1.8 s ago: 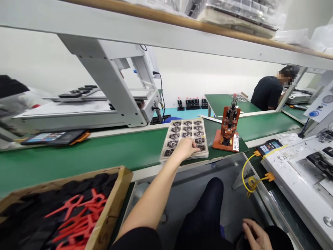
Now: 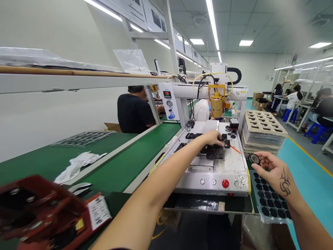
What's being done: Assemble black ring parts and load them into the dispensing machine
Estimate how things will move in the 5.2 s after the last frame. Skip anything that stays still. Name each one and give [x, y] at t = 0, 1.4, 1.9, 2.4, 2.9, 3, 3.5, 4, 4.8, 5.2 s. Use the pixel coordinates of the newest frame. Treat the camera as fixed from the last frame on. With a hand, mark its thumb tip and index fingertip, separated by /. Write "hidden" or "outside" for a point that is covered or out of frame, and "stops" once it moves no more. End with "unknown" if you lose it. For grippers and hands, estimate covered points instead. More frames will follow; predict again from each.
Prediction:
black ring housing: [254, 159] [218, 143] [207, 142] stops
black ring housing: [222, 142] [177, 167] [175, 198] [199, 233] [194, 221] [194, 225] [193, 226] [191, 223] [190, 227] [187, 229]
black round disc: hidden hidden hidden hidden hidden hidden hidden [226, 185] [235, 165] [235, 165]
clear plastic tray: [200, 204] [200, 204] [200, 204] [200, 209] [200, 212] [200, 214] [199, 213] [205, 215] [198, 216] [197, 215]
left hand: [224, 146]/[221, 142] [178, 175]/[180, 161] [176, 208]/[179, 192] [200, 242]/[205, 226] [194, 229]/[197, 216] [194, 234]/[198, 219] [194, 235]/[197, 222] [191, 235]/[194, 222] [190, 238]/[194, 221] [188, 239]/[191, 226]
right hand: [251, 163]/[253, 156] [221, 144]/[223, 144] [237, 162]/[239, 160] [224, 216]/[219, 214] [208, 217]/[200, 215] [207, 218]/[201, 215] [204, 216]/[197, 210] [225, 191]/[223, 187] [198, 209]/[194, 206] [198, 218]/[192, 217]

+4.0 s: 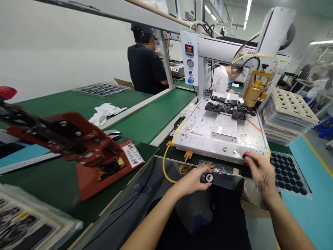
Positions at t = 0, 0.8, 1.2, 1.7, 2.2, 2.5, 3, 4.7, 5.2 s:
black ring housing: [209, 178] [207, 180] [205, 181] [205, 180] [207, 176] [203, 178] [202, 180] [203, 193] [207, 190]
black round disc: [246, 156] [255, 141] stops
clear plastic tray: [220, 174] [214, 174] [213, 173] [221, 178] [215, 177] [211, 173] [211, 171] hidden hidden
left hand: [208, 186]/[212, 177] [208, 187]/[212, 176] [206, 188]/[209, 180] [205, 188]/[207, 181] [207, 184]/[209, 174] [203, 185]/[205, 176] [202, 187]/[204, 179] [207, 199]/[204, 188] [212, 200]/[207, 183]
right hand: [245, 160]/[243, 157] [214, 169]/[210, 167] [213, 175]/[208, 174] [247, 145]/[246, 144] [214, 171]/[207, 172] [210, 170]/[206, 168] [208, 176]/[205, 177] unknown

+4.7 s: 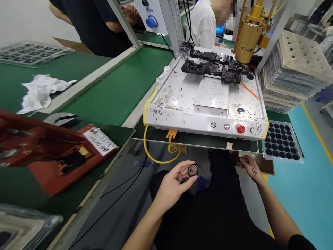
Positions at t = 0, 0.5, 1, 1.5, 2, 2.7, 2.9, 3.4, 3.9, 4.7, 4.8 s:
black ring housing: [193, 170] [183, 178] [160, 193] [157, 196] [157, 197] [156, 200] [156, 200] [150, 205] [155, 204] [160, 203] [162, 201]
black round disc: hidden [200, 175] [182, 184] [177, 190] [182, 190] [180, 192] [178, 193] [164, 200] [155, 203] [159, 201] [161, 199]
left hand: [197, 176]/[194, 165] [199, 181]/[195, 162] [182, 178]/[191, 164] [181, 179]/[192, 166] [182, 181]/[193, 166] [182, 181]/[193, 167] [183, 181]/[193, 167] [184, 182]/[194, 167] [187, 183]/[196, 166] [192, 183]/[199, 166] [194, 184]/[199, 166]

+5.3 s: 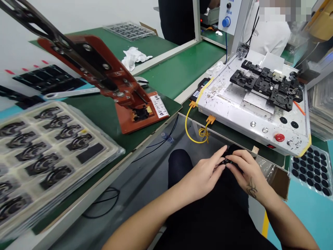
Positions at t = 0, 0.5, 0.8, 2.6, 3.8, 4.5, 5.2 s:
black ring housing: [290, 92] [290, 92] [290, 92] hidden [284, 88] [291, 77] [262, 81]
black ring housing: [226, 161] [227, 158] [226, 159] outside hidden hidden hidden
black ring housing: [56, 177] [56, 177] [56, 177] [25, 161] [321, 127] [312, 106] [283, 90]
black round disc: [227, 160] [228, 157] [227, 157] outside hidden hidden hidden
left hand: [224, 167]/[228, 145] [226, 162]/[227, 158] [224, 162]/[226, 160] [46, 160]/[41, 162] [290, 93]/[290, 87] [302, 85]/[298, 81] [277, 88]/[275, 76]
right hand: [230, 165]/[225, 160] [229, 159]/[227, 155] [229, 159]/[227, 157] [224, 162]/[220, 158] [320, 132]/[321, 124] [311, 106]/[310, 104] [284, 93]/[282, 94]

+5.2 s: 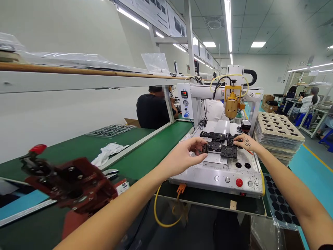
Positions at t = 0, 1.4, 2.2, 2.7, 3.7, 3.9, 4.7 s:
black ring housing: [204, 149] [201, 210] [198, 228] [199, 229] [201, 234] [202, 234] [202, 232]
black ring housing: [233, 141] [233, 133] stops
black round disc: [247, 165] [248, 163] [218, 220] [216, 224] [202, 232] [203, 232] [203, 229]
left hand: [207, 155]/[207, 146] [205, 223]/[203, 203] [193, 226]/[202, 215] [193, 228]/[202, 216] [198, 232]/[206, 217] [198, 232]/[207, 216] [200, 241]/[204, 212]
right hand: [233, 143]/[233, 143] [246, 164]/[250, 165] [216, 215]/[223, 217] [216, 217]/[222, 227] [206, 227]/[211, 235] [206, 228]/[212, 235] [206, 235]/[202, 229]

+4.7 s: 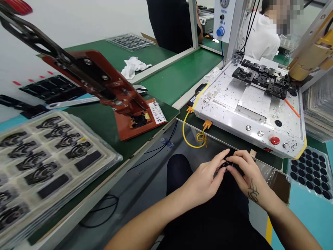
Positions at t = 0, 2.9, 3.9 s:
left hand: [225, 170]/[231, 150] [220, 165]/[223, 164] [285, 177]/[285, 180]
right hand: [230, 167]/[226, 161] [294, 183]/[290, 181] [296, 181]/[289, 177]

